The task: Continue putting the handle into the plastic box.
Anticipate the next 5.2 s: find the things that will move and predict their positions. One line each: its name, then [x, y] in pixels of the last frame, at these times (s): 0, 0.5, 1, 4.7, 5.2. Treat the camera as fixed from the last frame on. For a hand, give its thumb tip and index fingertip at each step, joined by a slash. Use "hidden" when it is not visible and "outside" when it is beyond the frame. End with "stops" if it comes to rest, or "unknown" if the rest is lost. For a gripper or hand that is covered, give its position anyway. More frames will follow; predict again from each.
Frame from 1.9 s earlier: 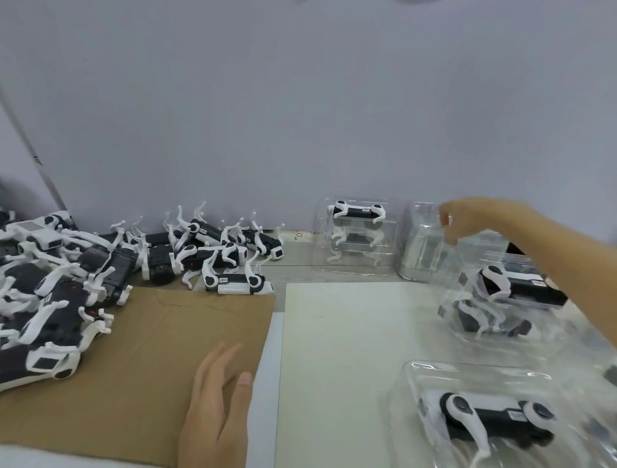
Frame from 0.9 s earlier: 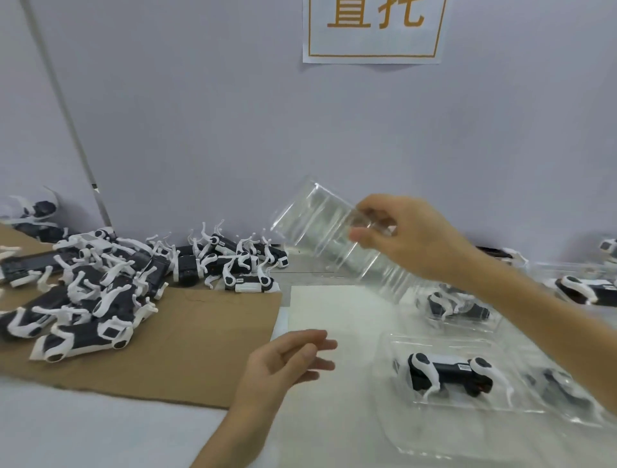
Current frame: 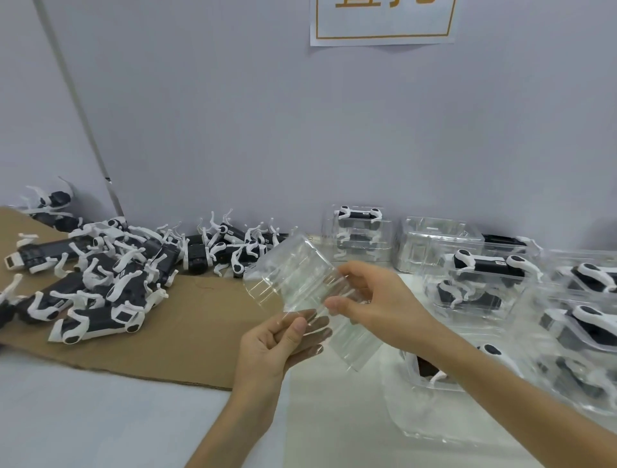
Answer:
clear plastic tray: [310, 297] [301, 310] [308, 309] [314, 400] [309, 358]
clear plastic tray: [312, 293] [407, 171] [432, 210] [443, 223] [443, 223]
black-and-white handle: [256, 267] [256, 267] [256, 267] [303, 356] [309, 339]
left hand: [302, 318]/[312, 310] [275, 319]/[290, 316] [282, 325]/[294, 321] [245, 309]/[268, 305] [287, 340]/[263, 299]
right hand: [325, 300]/[326, 283] [425, 194]/[421, 179] [453, 215]/[438, 205] [304, 359]/[292, 337] [328, 331]/[323, 297]

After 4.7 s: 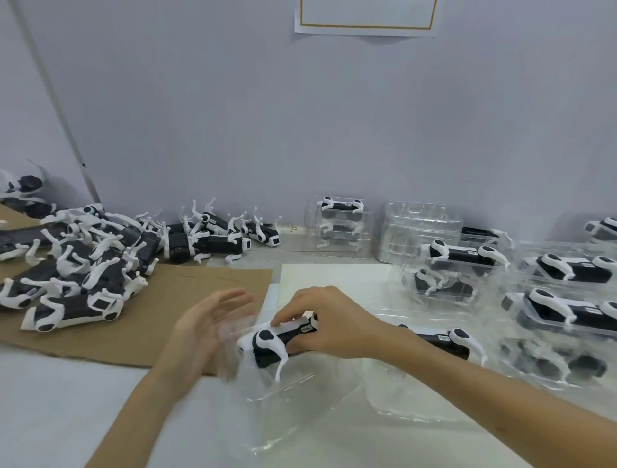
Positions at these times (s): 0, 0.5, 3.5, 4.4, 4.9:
clear plastic tray: [291, 381] [288, 342] hidden [342, 186] [352, 185]
black-and-white handle: [281, 340] [289, 324] hidden [344, 181] [353, 181]
left hand: [225, 296]/[248, 292] [267, 326]/[244, 287] unknown
right hand: [283, 344]/[271, 323] [308, 317]/[303, 285] unknown

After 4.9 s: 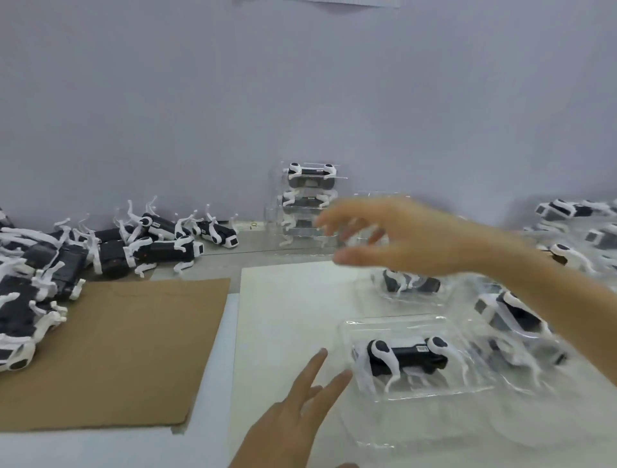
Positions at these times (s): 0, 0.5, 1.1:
clear plastic box packed with a black-and-white handle: [409, 358] [368, 352] [318, 265]
left hand: [374, 460]/[356, 362] [279, 386]/[279, 346] [267, 381]/[268, 342]
right hand: [328, 256]/[311, 220] [367, 384]/[339, 372] [302, 273]/[293, 254]

